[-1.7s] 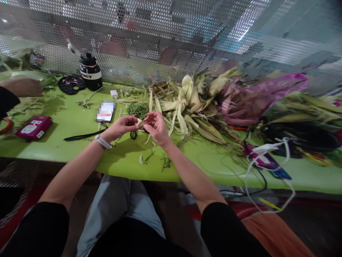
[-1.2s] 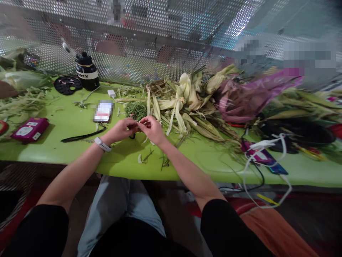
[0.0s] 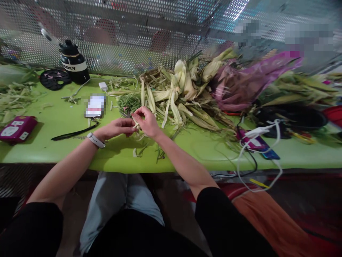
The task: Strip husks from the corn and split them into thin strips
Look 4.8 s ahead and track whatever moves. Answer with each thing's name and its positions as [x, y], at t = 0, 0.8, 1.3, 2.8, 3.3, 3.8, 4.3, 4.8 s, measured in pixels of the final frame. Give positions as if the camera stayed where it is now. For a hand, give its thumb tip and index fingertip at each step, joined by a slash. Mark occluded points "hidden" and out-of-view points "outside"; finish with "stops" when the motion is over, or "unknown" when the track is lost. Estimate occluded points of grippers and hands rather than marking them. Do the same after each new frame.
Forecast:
pale corn husk strip bundle: [136, 126] [131, 119] [128, 115] [127, 112] [128, 114] [138, 131] [137, 125] [131, 117]
left hand: [137, 131]/[135, 132] [137, 124]/[132, 126] [131, 114]/[128, 119] [131, 115]/[130, 117] [130, 117]/[130, 114] [137, 129]/[136, 133] [136, 127]/[134, 131] [133, 117]/[132, 121]
right hand: [130, 113]/[135, 117] [131, 112]/[138, 122] [130, 116]/[135, 124] [123, 126]/[127, 127] [127, 124]/[133, 129] [128, 120]/[138, 127] [138, 106]/[141, 123] [133, 113]/[141, 123]

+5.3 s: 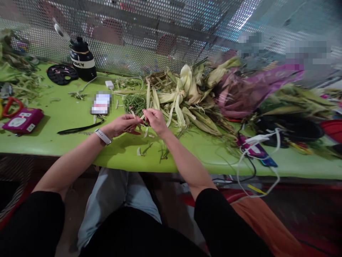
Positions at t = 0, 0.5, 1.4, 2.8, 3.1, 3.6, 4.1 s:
left hand: [143, 121]/[141, 124] [139, 113]/[137, 114] [139, 116]/[140, 116] unknown

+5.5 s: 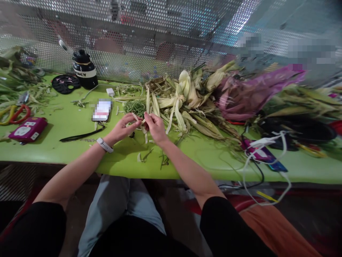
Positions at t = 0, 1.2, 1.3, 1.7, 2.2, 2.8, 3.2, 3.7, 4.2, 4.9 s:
pale corn husk strip bundle: [143, 122] [144, 128] [144, 129] [141, 130] [136, 120] [137, 126] [138, 124] [136, 119] [138, 117] [142, 123]
left hand: [141, 123]/[142, 123] [143, 131]/[143, 131] [143, 134]/[144, 133] [142, 135]/[144, 134] [137, 119]/[135, 125] [139, 122]/[136, 127] [137, 118]/[135, 124] [140, 122]/[136, 128] [141, 122]/[135, 130] [143, 130]/[144, 126]
right hand: [144, 113]/[147, 125] [144, 114]/[149, 124] [142, 117]/[147, 128] [139, 119]/[145, 129] [146, 113]/[151, 123] [140, 126]/[140, 127] [140, 125]/[140, 126] [138, 121]/[138, 121] [140, 118]/[145, 126] [142, 117]/[140, 117]

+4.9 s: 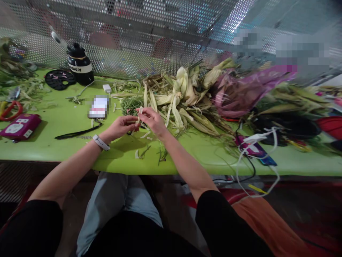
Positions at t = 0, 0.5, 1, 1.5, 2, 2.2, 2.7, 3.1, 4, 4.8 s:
pale corn husk strip bundle: [139, 120] [136, 123] [133, 117] [132, 113] [131, 114] [131, 113] [132, 116] stops
left hand: [141, 126]/[142, 123] [141, 131]/[140, 129] [138, 120]/[137, 120] [132, 111]/[135, 111] [136, 117]/[134, 114] [133, 115]/[131, 112] [132, 115]/[134, 116] [134, 117]/[131, 118] [123, 105]/[129, 113] [133, 111]/[132, 120]
right hand: [139, 114]/[137, 114] [134, 119]/[134, 120] [138, 114]/[142, 125] [136, 116]/[143, 125] [135, 120]/[139, 126] [137, 120]/[138, 126] [134, 120]/[134, 120] [132, 123]/[131, 121] [140, 113]/[137, 122] [135, 116]/[137, 123]

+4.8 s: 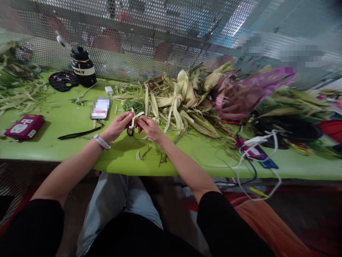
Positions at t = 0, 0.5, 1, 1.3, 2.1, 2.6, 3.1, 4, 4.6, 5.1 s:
pale corn husk strip bundle: [135, 118] [131, 107] [127, 106] [133, 111] [134, 115] [137, 128] [134, 122] [117, 97] [121, 109] [124, 115]
left hand: [136, 113]/[134, 121] [131, 111]/[132, 114] [129, 113]/[131, 113] [134, 118]/[134, 120] [137, 120]/[138, 115] [140, 127]/[139, 130] [139, 123]/[138, 127] [118, 102]/[120, 103] [120, 102]/[119, 111] [123, 105]/[122, 115]
right hand: [138, 117]/[139, 124] [211, 206]/[182, 177] [173, 117]/[154, 119] [137, 108]/[140, 110] [137, 113]/[140, 119] [134, 118]/[131, 118] [136, 113]/[137, 119] [144, 105]/[146, 116] [143, 118]/[142, 116] [133, 135]/[135, 133]

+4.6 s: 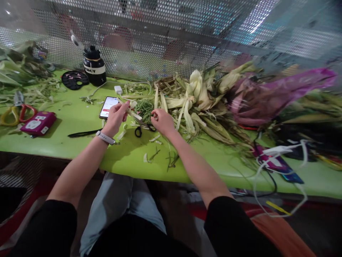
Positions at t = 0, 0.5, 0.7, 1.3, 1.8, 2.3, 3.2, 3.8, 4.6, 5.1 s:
pale corn husk strip bundle: [130, 109] [133, 115] [129, 111] [129, 122] [136, 130] stops
black-handled scissors: [142, 126] [142, 126] [142, 125] [148, 125] [184, 98] [171, 98] [170, 97] [161, 103] [154, 114] [154, 119]
left hand: [130, 101]/[128, 111] [133, 105]/[130, 115] [128, 100]/[127, 111] [130, 104]/[130, 122] [131, 98]/[136, 118] [142, 110]/[141, 110] [145, 108]/[142, 109] [137, 105]/[135, 103] [130, 114]/[128, 116] [130, 105]/[127, 110]
right hand: [152, 119]/[151, 117] [141, 136]/[143, 134] [145, 126]/[147, 125] [154, 128]/[156, 128] [186, 98]/[182, 102] [165, 108]/[165, 108] [162, 108]/[163, 108] [155, 107]/[156, 110] [152, 114]/[155, 121] [151, 116]/[155, 124]

